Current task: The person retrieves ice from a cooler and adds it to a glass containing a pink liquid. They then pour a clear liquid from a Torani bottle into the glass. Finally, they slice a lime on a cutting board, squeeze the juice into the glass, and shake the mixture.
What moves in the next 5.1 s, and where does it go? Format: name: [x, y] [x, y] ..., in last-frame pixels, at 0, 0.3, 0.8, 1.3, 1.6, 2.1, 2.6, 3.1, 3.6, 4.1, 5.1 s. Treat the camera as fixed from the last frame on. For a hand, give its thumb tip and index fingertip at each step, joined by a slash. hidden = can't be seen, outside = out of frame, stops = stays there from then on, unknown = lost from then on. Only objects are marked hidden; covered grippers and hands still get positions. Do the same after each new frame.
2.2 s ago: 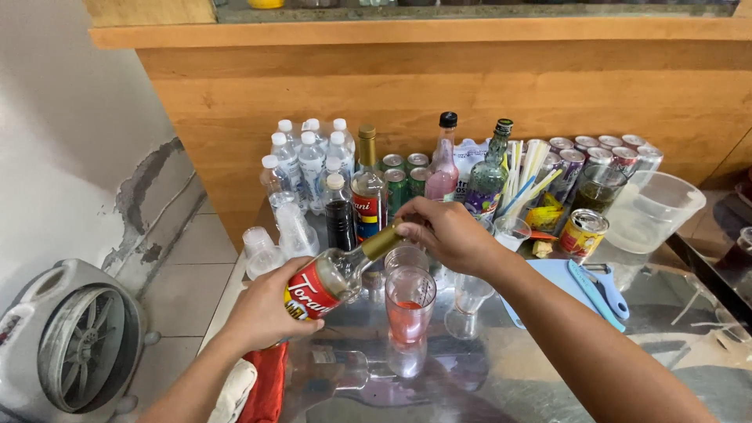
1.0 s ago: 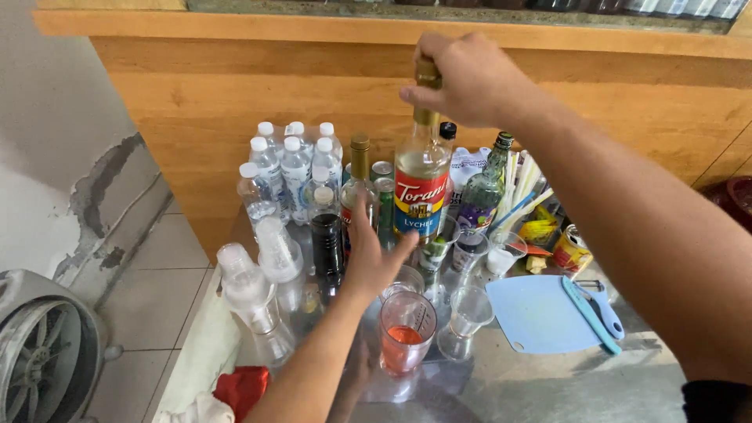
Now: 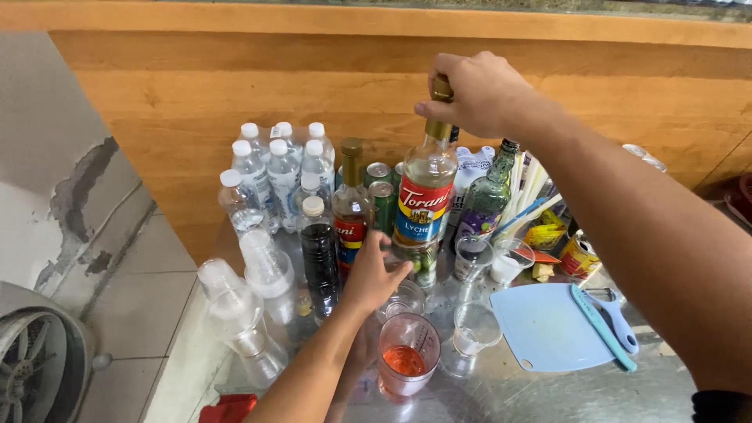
Torani lychee syrup bottle: [425, 192] [435, 194] [402, 182] [401, 211] [402, 204] stops
pink syrup bottle with black cap: [437, 191] [437, 191] [437, 191] [437, 191] [437, 191] [453, 191] [452, 191] [443, 197] stops
clear shaker cup with red drink: [407, 355] [407, 355] [407, 355] [407, 355] [407, 355] [407, 355] [407, 355] [407, 355] [413, 361] [427, 385] [425, 355]
small clear measuring cup: [475, 329] [475, 329] [475, 329] [475, 329] [475, 329] [475, 329] [475, 329] [475, 329] [475, 329] [468, 321] [465, 309]
left hand: [414, 266]/[392, 243] [435, 272]/[403, 224] [394, 274]/[384, 262] [381, 275]/[378, 272] [363, 274]/[353, 264] [361, 271]/[353, 252] [372, 264]/[362, 246] [366, 330]/[360, 307] [433, 413]/[395, 345] outside/[404, 356] [401, 325]/[370, 274]
right hand: [416, 110]/[445, 96] [425, 94]/[454, 80] [394, 106]/[425, 93] [390, 156]/[408, 142] [415, 156]/[418, 121] [429, 148]/[462, 133] [446, 147]/[454, 128] [578, 246]/[586, 238] [464, 360]/[519, 320] [455, 339]/[471, 310] [488, 337]/[512, 287]

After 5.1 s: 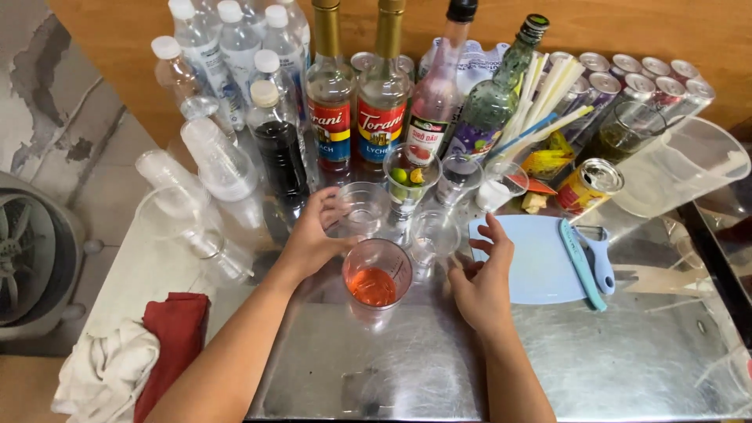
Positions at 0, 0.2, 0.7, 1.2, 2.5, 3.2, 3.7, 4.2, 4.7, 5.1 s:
clear shaker cup with red drink: [376, 280] [376, 280] [376, 280] [376, 280] [376, 280] [381, 276] [384, 244] stops
clear plastic cup: [362, 209] [360, 214] [347, 210] stops
small green lime: hidden hidden hidden hidden [391, 220] [403, 226] [403, 216] [472, 225] [518, 274] [484, 303]
left hand: [363, 245]/[336, 187] [375, 251]/[345, 189] [371, 241]/[338, 192] [365, 238]/[324, 179] [322, 211]/[316, 186] [374, 321]/[375, 230] [384, 267]/[366, 207] [388, 298]/[376, 280] [503, 339]/[514, 308] [490, 353]/[495, 301]
right hand: [454, 266]/[492, 217] [456, 271]/[481, 220] [481, 253]/[493, 222] [427, 165]/[408, 159] [397, 222]/[391, 212] [416, 231]/[407, 214] [410, 228]/[411, 201] [467, 239]/[483, 219] [528, 287]/[521, 259] [602, 286]/[606, 270]

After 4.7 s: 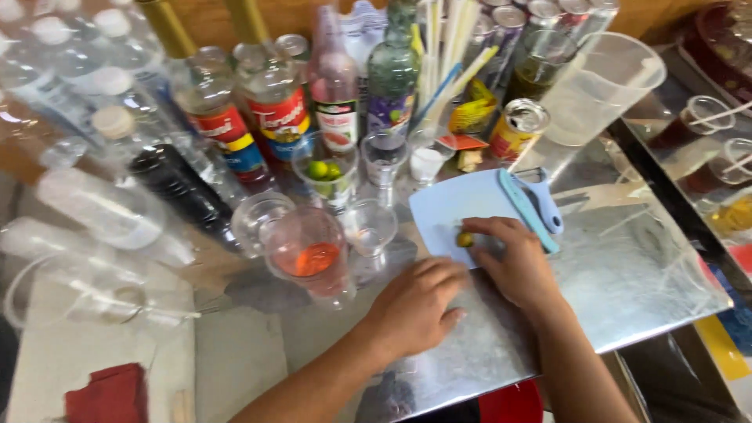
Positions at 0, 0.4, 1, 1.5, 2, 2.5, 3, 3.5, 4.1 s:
small green lime: [465, 240] [439, 279] [439, 279] [439, 279] [438, 278] [437, 278] [442, 280] [447, 296] [434, 271]
light blue cutting board: [470, 215] [470, 215] [447, 255] stops
teal-handled knife: [526, 210] [526, 210] [506, 246] [511, 246] [510, 231] [498, 239] [505, 246] [495, 246] [530, 239]
teal knife sheath: [513, 192] [513, 192] [490, 229] [496, 232] [494, 220] [469, 229] [465, 229] [465, 226] [498, 224]
left hand: [462, 313]/[467, 276] [455, 328]/[448, 274] [438, 272]/[447, 251] [448, 304]/[440, 248] [434, 270]/[430, 238] [443, 285]/[436, 269] [437, 269]/[432, 267] [454, 305]/[446, 290] [419, 289]/[435, 271]
right hand: [478, 250]/[465, 223] [549, 229]/[549, 212] [495, 266]/[503, 248] [509, 256]/[509, 265] [509, 237]/[507, 225] [486, 246]/[515, 232] [520, 256]/[528, 250] [488, 250]/[488, 233] [538, 244]/[534, 225]

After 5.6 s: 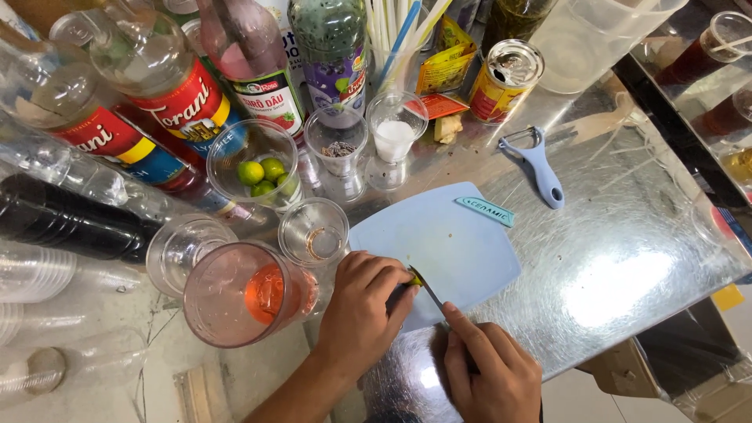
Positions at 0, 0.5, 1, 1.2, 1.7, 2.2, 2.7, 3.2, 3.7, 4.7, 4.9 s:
teal-handled knife: [439, 305] [440, 308] [432, 293] [430, 285] [431, 285] [428, 287] [436, 304] [436, 309] [433, 306] [429, 307] [422, 291]
right hand: [458, 330]/[446, 307] [449, 339]/[446, 311] [462, 331]/[451, 307] [463, 318]/[443, 290] [463, 317]/[441, 288] [458, 325]/[442, 296] [452, 338]/[442, 310] [443, 335]/[439, 312] [441, 332]/[437, 307] [434, 336]/[431, 312] [433, 328]/[425, 301]

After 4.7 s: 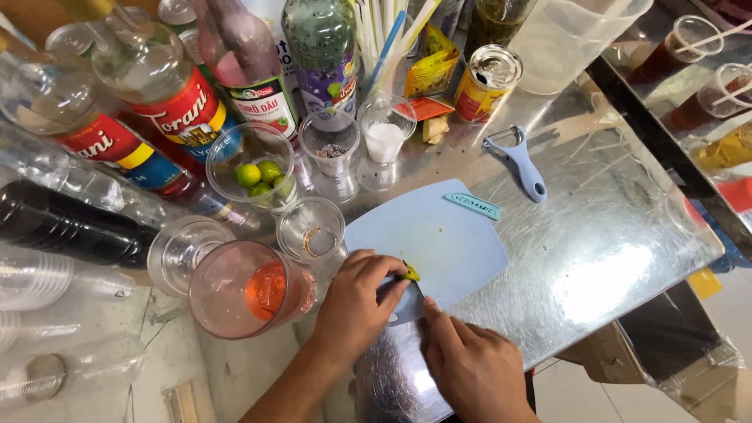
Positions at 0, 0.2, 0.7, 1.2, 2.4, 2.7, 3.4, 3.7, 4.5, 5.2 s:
teal-handled knife: [424, 300] [417, 284] [448, 294] [461, 299] [466, 301] [457, 302] [446, 302] [444, 304] [447, 302] [441, 309]
cut lime slice: hidden hidden [426, 270] [428, 265] [443, 253] stops
left hand: [407, 282]/[401, 274] [405, 282]/[403, 272] [402, 278]/[406, 256] [400, 274]/[405, 260] [410, 280]/[408, 266] [413, 287]/[411, 275] [413, 281]/[403, 280] [417, 285]/[404, 283] [410, 280]/[412, 269] [407, 277]/[411, 270]
right hand: [429, 327]/[426, 304] [428, 319]/[420, 294] [452, 314]/[450, 283] [475, 317]/[466, 296] [477, 319]/[473, 299] [467, 318]/[463, 301] [455, 320]/[453, 298] [453, 322]/[452, 307] [456, 322]/[453, 303] [448, 327]/[446, 306]

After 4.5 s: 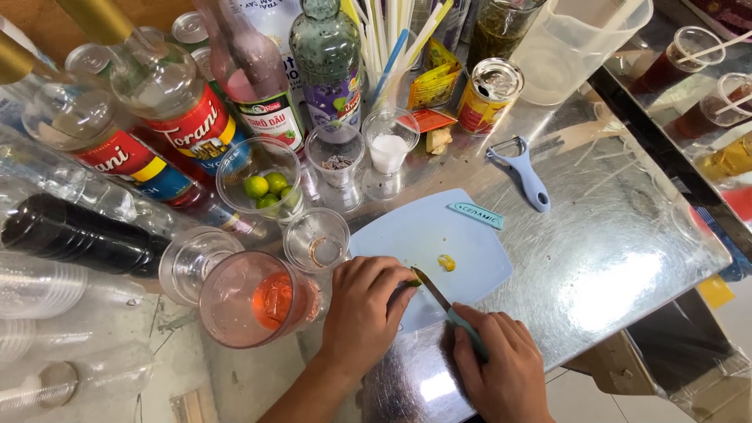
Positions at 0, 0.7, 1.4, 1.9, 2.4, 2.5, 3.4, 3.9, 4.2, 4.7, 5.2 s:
teal-handled knife: [451, 311] [446, 318] [446, 316] [440, 318] [436, 318] [436, 318] [430, 315] [425, 312] [421, 299] stops
right hand: [460, 331]/[457, 312] [452, 336]/[450, 315] [455, 336]/[452, 316] [450, 341]/[445, 320] [439, 341]/[442, 329] [439, 342]/[442, 330] [443, 346]/[439, 324] [428, 341]/[431, 320] [424, 333]/[426, 306] [421, 334]/[423, 302] [418, 339]/[423, 305]

